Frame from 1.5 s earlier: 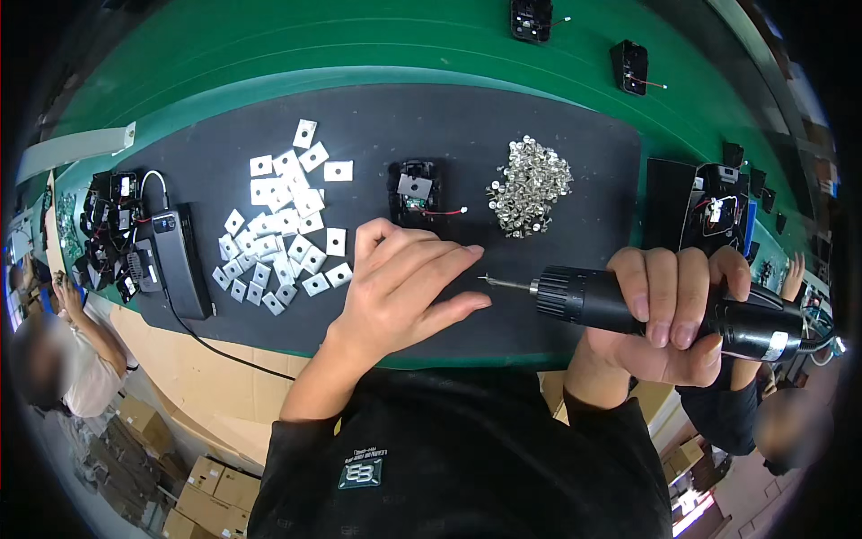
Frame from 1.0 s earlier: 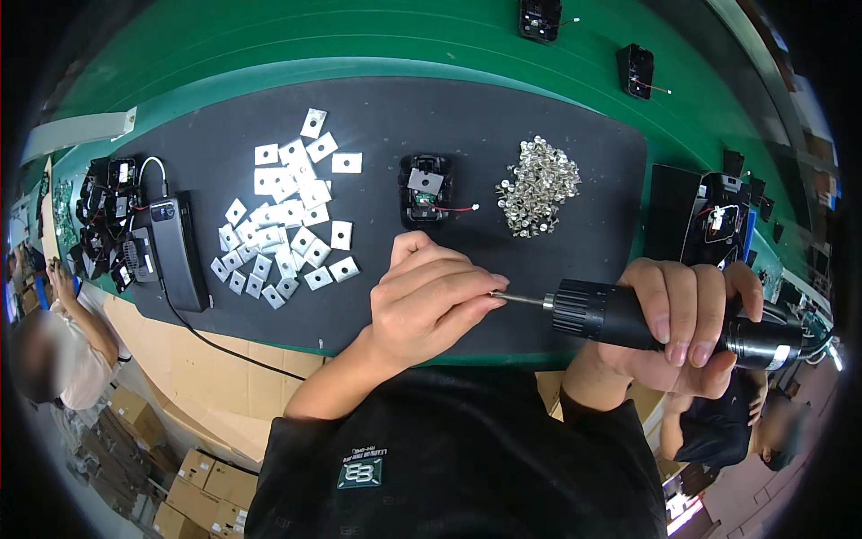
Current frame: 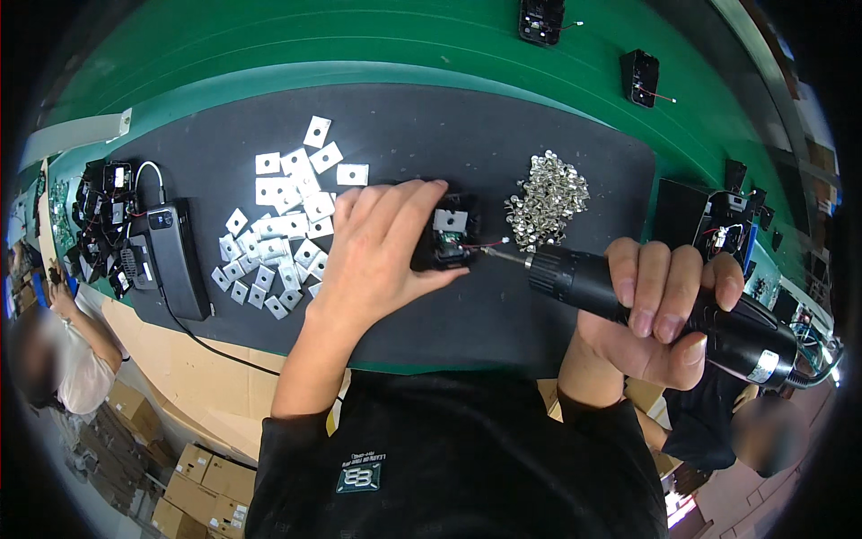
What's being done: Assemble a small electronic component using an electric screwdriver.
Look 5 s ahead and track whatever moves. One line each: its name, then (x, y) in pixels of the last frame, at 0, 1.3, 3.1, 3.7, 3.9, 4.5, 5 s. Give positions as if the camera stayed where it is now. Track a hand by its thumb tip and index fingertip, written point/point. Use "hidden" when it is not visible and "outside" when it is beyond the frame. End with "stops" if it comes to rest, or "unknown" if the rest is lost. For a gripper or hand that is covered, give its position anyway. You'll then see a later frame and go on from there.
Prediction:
black electric screwdriver: (653, 307) (621, 302) (624, 263) (527, 295) (547, 300) (583, 296) (598, 288)
square metal plate with hole: hidden hidden hidden hidden hidden (416, 2) outside
left hand: (446, 269)/(440, 184) (466, 270)/(460, 197) (249, 235)/(212, 188) (244, 184)/(233, 158) (264, 178)/(255, 166) (407, 8)/outside outside
right hand: (694, 366)/(734, 301) (597, 352)/(666, 297) (590, 295)/(610, 211) (494, 354)/(485, 275) (512, 341)/(506, 264) (540, 325)/(553, 260) (553, 328)/(569, 265)

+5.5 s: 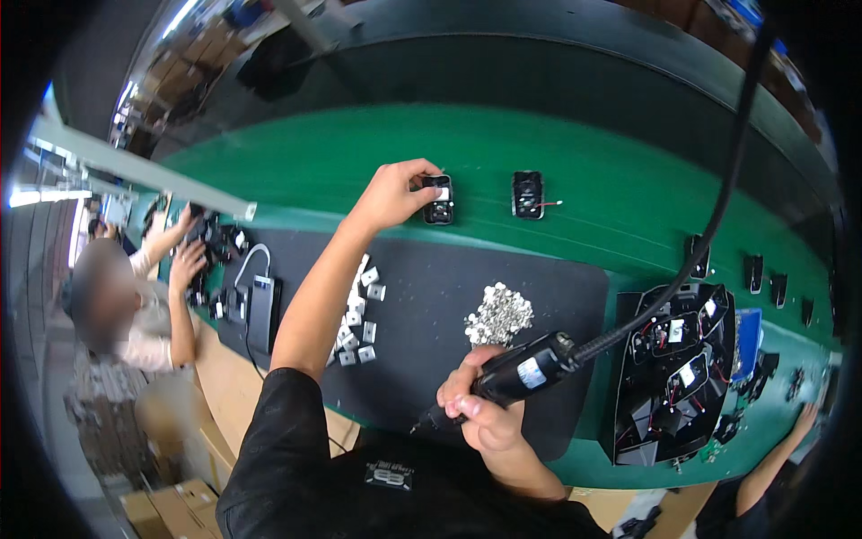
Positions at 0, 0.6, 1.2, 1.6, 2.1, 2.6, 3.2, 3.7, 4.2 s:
black electric screwdriver: (505, 381) (531, 397) (443, 405) (403, 437) (498, 428) (465, 394) (425, 358) (418, 342) (417, 340)
black plastic electronics housing: (438, 199) (398, 322) (397, 321) (397, 321) (397, 321) (397, 321) (413, 324) stops
square metal plate with hole: (440, 194) (401, 316) (397, 316) (397, 316) (397, 316) (397, 316) (417, 316) stops
left hand: (435, 196)/(434, 182) (399, 341)/(397, 305) (397, 393)/(400, 379) (338, 412)/(373, 393) (433, 424)/(444, 412) (426, 415)/(433, 392) (419, 355)/(415, 291) (420, 357)/(421, 304) (420, 357)/(422, 303)
right hand: (461, 404)/(470, 352) (553, 402)/(578, 355) (468, 441)/(502, 371) (405, 522)/(460, 472) (530, 482)/(545, 413) (475, 414)/(495, 348) (419, 382)/(456, 340) (404, 358)/(440, 318) (403, 364)/(434, 319)

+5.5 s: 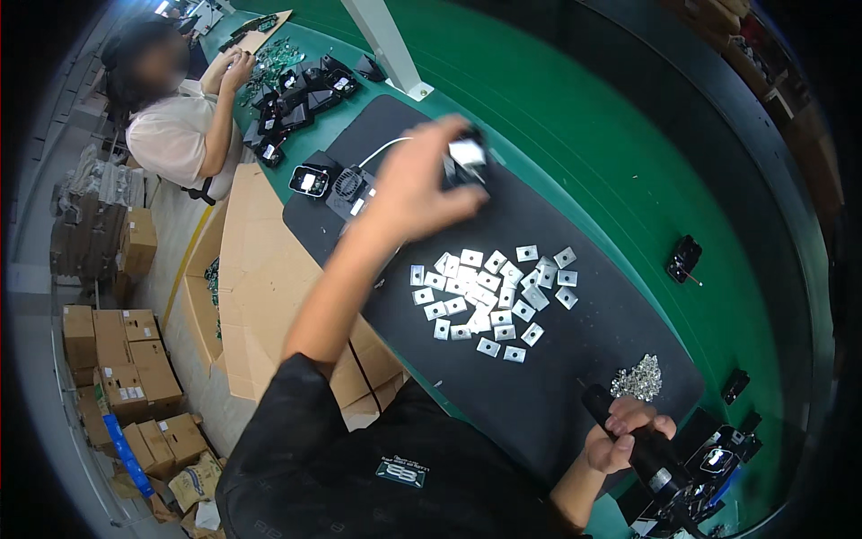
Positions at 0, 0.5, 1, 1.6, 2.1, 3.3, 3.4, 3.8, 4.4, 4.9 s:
black electric screwdriver: (633, 438) (639, 437) (637, 442) (663, 433) (665, 472) (662, 460) (662, 459) (654, 451) (657, 460) (667, 461)
black plastic electronics housing: (465, 159) (421, 139) (384, 124) stops
black plastic electronics housing: (683, 259) (683, 259) (683, 259) (683, 259) (683, 259) (683, 259) (683, 259) (683, 259) (683, 259) (675, 224)
square metal plate with hole: hidden hidden hidden hidden hidden hidden hidden hidden (606, 236) (645, 206)
small silver screw: (634, 179) (634, 179) (628, 244) (603, 347) (581, 414) hidden hidden (582, 397) (607, 411) (635, 411)
left hand: (471, 194)/(462, 125) (450, 116)/(443, 94) (617, 170)/(610, 158) (585, 350)/(596, 339) (563, 411)/(591, 403) (559, 414)/(576, 401) (560, 414)/(577, 401) (564, 342)/(580, 323) (601, 240)/(596, 227) (646, 204)/(651, 186)
right hand: (623, 440)/(660, 416) (618, 447)/(651, 424) (600, 445)/(644, 427) (652, 445)/(674, 418) (678, 516)/(708, 478) (679, 497)/(704, 460) (677, 496)/(702, 458) (667, 479)/(686, 446) (655, 478)/(667, 449) (660, 483)/(673, 453)

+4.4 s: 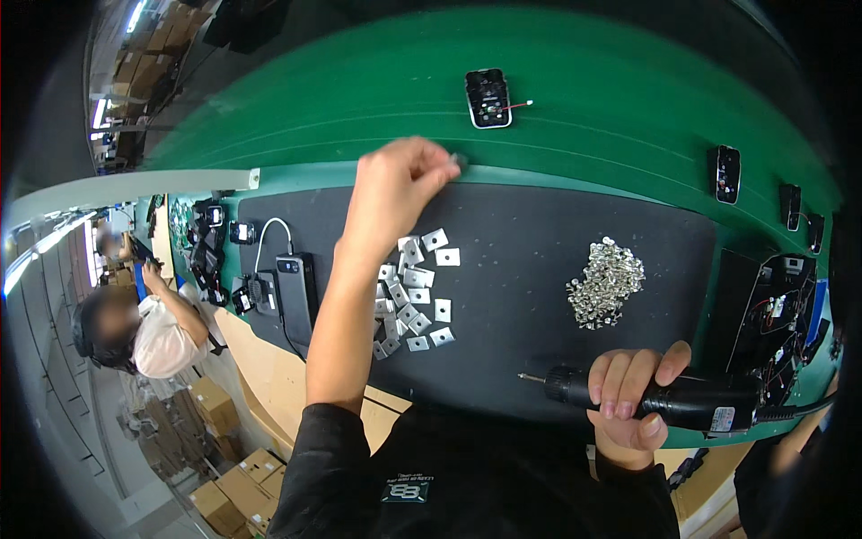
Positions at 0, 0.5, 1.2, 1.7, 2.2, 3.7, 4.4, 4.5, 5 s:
black electric screwdriver: (649, 398) (670, 390) (667, 391) (623, 393) (612, 393) (693, 379) (690, 381) (691, 370) (696, 391)
black plastic electronics housing: (488, 98) (493, 91) (499, 323) (511, 335) (519, 336) hidden (241, 263) stops
square metal plate with hole: (457, 162) (481, 93) (508, 314) (522, 319) hidden hidden hidden hidden hidden
square metal plate with hole: (447, 256) (447, 256) (447, 256) (447, 256) (447, 256) (447, 256) (454, 250) (452, 246) (549, 271)
small silver screw: (521, 375) (586, 350) (538, 357) (492, 335) hidden hidden hidden hidden hidden
left hand: (453, 171)/(440, 163) (479, 91)/(469, 70) (498, 322)/(505, 280) (521, 353)/(535, 292) (523, 353)/(540, 295) (249, 262)/(226, 245) (444, 261)/(448, 244) (444, 256)/(447, 245) (544, 278)/(540, 265)
right hand: (650, 428)/(666, 372) (663, 430)/(680, 373) (698, 438)/(732, 364) (630, 442)/(678, 388) (596, 423)/(647, 391) (707, 397)/(772, 320) (710, 408)/(766, 342) (706, 396)/(756, 332) (696, 418)/(739, 368)

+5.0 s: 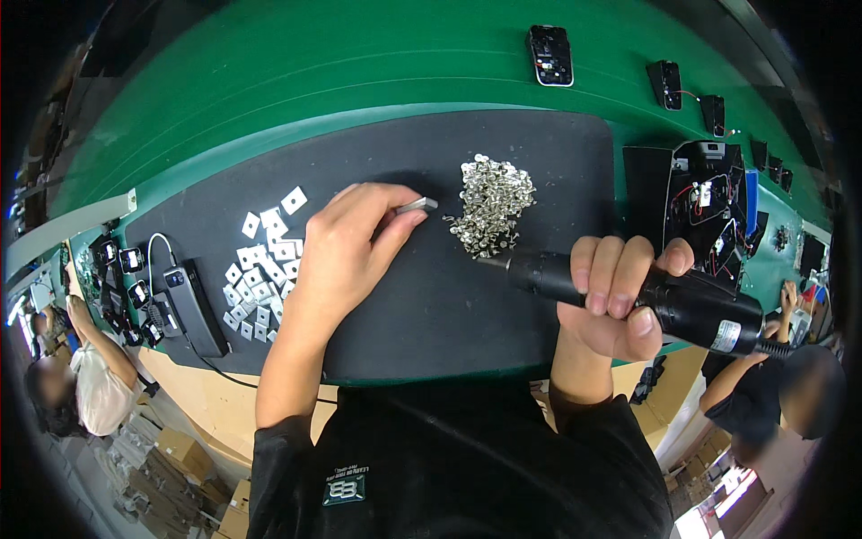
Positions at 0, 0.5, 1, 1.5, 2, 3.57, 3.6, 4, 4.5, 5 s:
black electric screwdriver: (630, 296) (656, 305) (668, 296) (673, 303) (665, 300) (565, 348) (562, 343) (524, 306) (494, 296) (475, 312)
black plastic electronics housing: (550, 55) (550, 55) (550, 55) (550, 55) (430, 142) (365, 236) (364, 238) (385, 251) stops
square metal plate with hole: (418, 205) (510, 54) (499, 32) (515, 48) (409, 143) (384, 217) (385, 219) (403, 233) stops
left hand: (417, 216)/(407, 202) (506, 64)/(488, 49) (492, 36)/(478, 28) (512, 49)/(505, 38) (388, 140)/(382, 111) (404, 258)/(371, 174) (405, 258)/(376, 177) (413, 275)/(405, 202) stops
right hand: (640, 328)/(677, 260) (648, 328)/(691, 280) (659, 317)/(699, 272) (661, 334)/(696, 286) (679, 335)/(707, 282) (602, 407)/(654, 337) (598, 403)/(651, 332) (534, 359)/(587, 275) (489, 339)/(553, 278) (470, 364)/(518, 310)

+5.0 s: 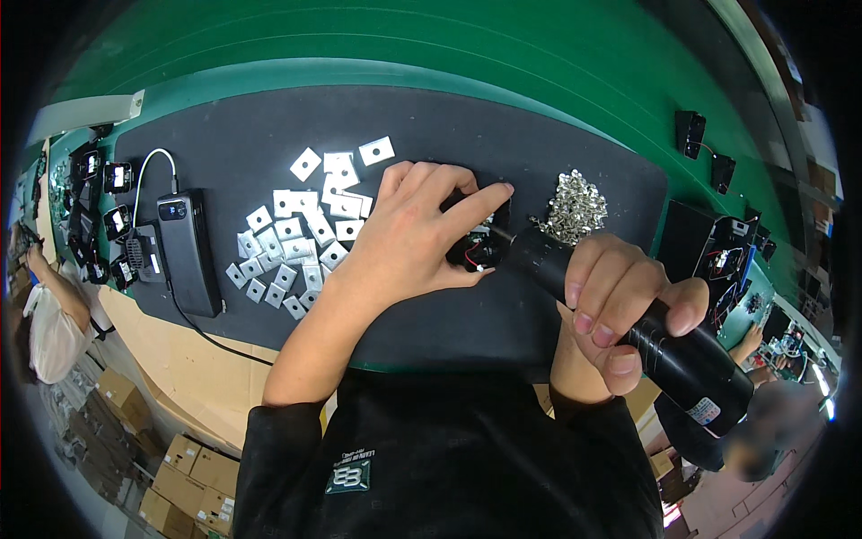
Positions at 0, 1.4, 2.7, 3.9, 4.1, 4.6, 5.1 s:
black electric screwdriver: (626, 323) (629, 316) (632, 382) (680, 340) (684, 344) (671, 332) (671, 342)
black plastic electronics housing: (480, 236) (479, 233) (118, 207) hidden hidden hidden hidden
square metal plate with hole: hidden hidden (380, 283) (380, 283) (380, 283) (388, 283) (545, 208)
left hand: (477, 260)/(505, 192) (477, 262)/(505, 194) (169, 203)/(116, 164) (348, 289)/(330, 264) (369, 295)/(353, 268) (370, 288)/(374, 280) (505, 213)/(509, 202)
right hand: (608, 367)/(670, 328) (626, 364)/(692, 318) (632, 413)/(680, 352) (695, 358)/(724, 314) (709, 366)/(735, 323) (699, 360)/(722, 314) (654, 377)/(672, 333)

